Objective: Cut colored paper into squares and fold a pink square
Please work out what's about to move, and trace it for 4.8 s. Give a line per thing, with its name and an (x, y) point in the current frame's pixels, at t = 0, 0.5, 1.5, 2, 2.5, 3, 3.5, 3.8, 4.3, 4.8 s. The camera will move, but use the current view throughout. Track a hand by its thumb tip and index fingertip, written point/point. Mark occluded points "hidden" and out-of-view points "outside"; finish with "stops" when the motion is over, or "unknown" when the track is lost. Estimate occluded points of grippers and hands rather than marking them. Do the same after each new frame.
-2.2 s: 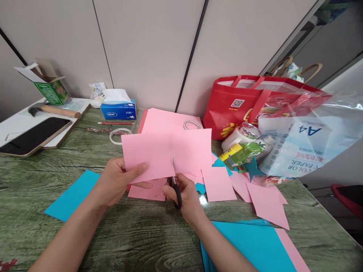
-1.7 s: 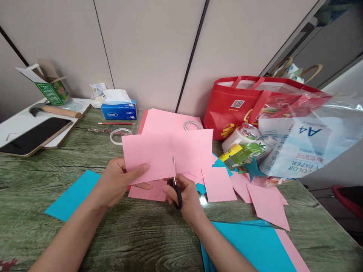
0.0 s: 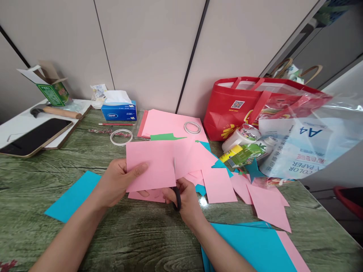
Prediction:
black-handled scissors: (177, 193) (177, 195) (176, 195) (174, 193) (186, 187) (182, 183) (193, 175) (203, 172) (205, 172) (162, 197)
pink paper sheet: (153, 165) (152, 165) (150, 165) (150, 163) (167, 159) (149, 174) (151, 150) (156, 149) (159, 153) (142, 143)
left hand: (150, 166)/(151, 173) (151, 165)/(151, 172) (150, 168)/(149, 174) (148, 163)/(149, 169) (152, 179)/(164, 161) (140, 161)/(142, 159) (142, 156)/(141, 143) (149, 159)/(145, 148) (154, 164)/(151, 160) (147, 157)/(143, 149)
right hand: (161, 190)/(166, 188) (160, 192)/(170, 189) (159, 191)/(167, 191) (157, 195)/(163, 188) (170, 182)/(173, 179) (170, 182)/(171, 176) (179, 172)/(184, 166) (191, 167)/(197, 163) (194, 165)/(200, 162) (148, 215)/(151, 194)

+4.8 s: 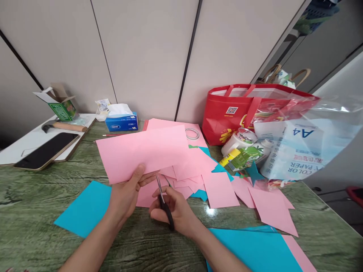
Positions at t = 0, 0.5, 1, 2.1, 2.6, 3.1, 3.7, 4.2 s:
black-handled scissors: (164, 202) (169, 200) stops
pink paper sheet: (144, 153) (156, 161) (155, 161) (154, 162) (150, 163) (147, 165) stops
left hand: (149, 165)/(145, 158) (156, 173)/(150, 165) (155, 175)/(150, 169) (154, 175)/(150, 169) unknown
right hand: (151, 220)/(154, 200) (157, 209)/(158, 196) (156, 212)/(158, 195) (156, 210)/(159, 195) (156, 207)/(161, 198) (156, 208)/(161, 195) (157, 206)/(158, 193) (156, 204)/(161, 197)

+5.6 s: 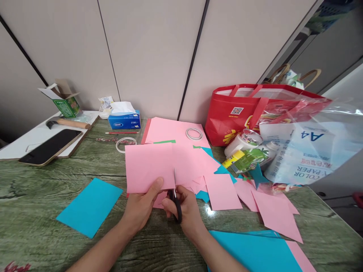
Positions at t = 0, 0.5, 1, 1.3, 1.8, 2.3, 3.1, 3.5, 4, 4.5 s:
black-handled scissors: (175, 199) (175, 199) (178, 194) (184, 186) (219, 179) (188, 184) (197, 183) (200, 186) (179, 196) (167, 207)
pink paper sheet: (151, 167) (150, 167) (157, 169) (162, 170) (186, 163) (186, 163) hidden hidden hidden hidden
pink paper sheet: (160, 200) (160, 200) (160, 200) (160, 200) (156, 189) (157, 192) (169, 169) (163, 175) (135, 158) (145, 165)
pink paper square: hidden hidden (201, 172) (201, 172) (211, 167) (208, 168) stops
right hand: (160, 200)/(167, 199) (160, 199)/(164, 197) (165, 192)/(168, 189) (172, 185)/(175, 182) (214, 169)/(211, 172) (180, 177)/(179, 177) (186, 177)/(190, 171) (186, 178)/(193, 176) (165, 204)/(167, 187) (156, 223)/(150, 205)

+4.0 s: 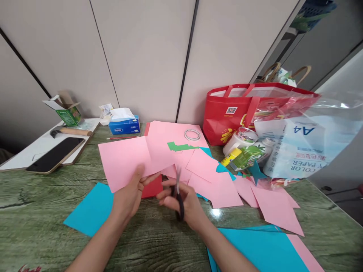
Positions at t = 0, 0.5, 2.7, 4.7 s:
black-handled scissors: (178, 195) (168, 206) (169, 204) (171, 203)
pink paper sheet: (135, 160) (145, 167) (149, 169) hidden
left hand: (148, 164)/(142, 152) (152, 175)/(156, 182) (152, 180)/(154, 183) unknown
right hand: (165, 203)/(167, 187) (157, 220)/(152, 205) (157, 212)/(156, 206) (158, 209)/(158, 200)

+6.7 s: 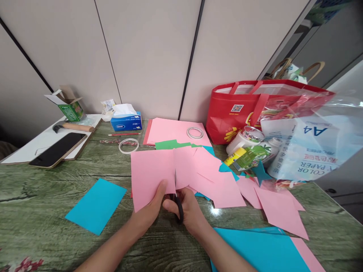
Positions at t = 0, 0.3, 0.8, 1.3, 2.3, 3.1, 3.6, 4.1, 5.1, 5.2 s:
black-handled scissors: (177, 202) (177, 203) (177, 202) (179, 202) (180, 193) (186, 193) (197, 181) (197, 181) (170, 203) (172, 202)
pink paper sheet: (154, 175) (154, 175) (154, 175) (152, 170) (148, 160) (163, 206) (169, 187) (159, 158) (143, 162) (147, 165)
left hand: (161, 181)/(160, 177) (166, 181)/(167, 184) (169, 183)/(169, 197) unknown
right hand: (162, 206)/(162, 193) (161, 204)/(166, 201) (162, 201)/(166, 204) (163, 203)/(165, 201) (167, 196)/(170, 184) (177, 195)/(172, 188) (193, 179)/(178, 178) (185, 178)/(186, 175) (161, 228)/(153, 202) (162, 224)/(154, 198)

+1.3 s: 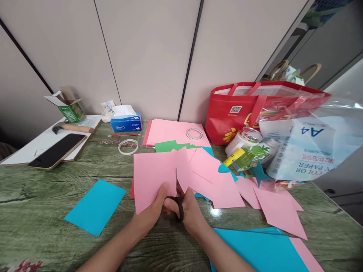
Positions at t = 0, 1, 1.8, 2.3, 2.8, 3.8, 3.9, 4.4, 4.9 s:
black-handled scissors: (178, 202) (179, 194) (185, 194) (196, 181) (196, 182) (169, 203) (171, 202) stops
pink paper sheet: (152, 171) (148, 161) (162, 206) (168, 188) (158, 159) (142, 163) (147, 166) (152, 169) (153, 170)
right hand: (162, 203)/(165, 201) (166, 196)/(169, 185) (176, 196)/(172, 189) (192, 180)/(177, 179) (184, 179)/(185, 176) (160, 229)/(153, 203) (161, 225)/(154, 199) (162, 222)/(155, 196) (163, 219)/(156, 197)

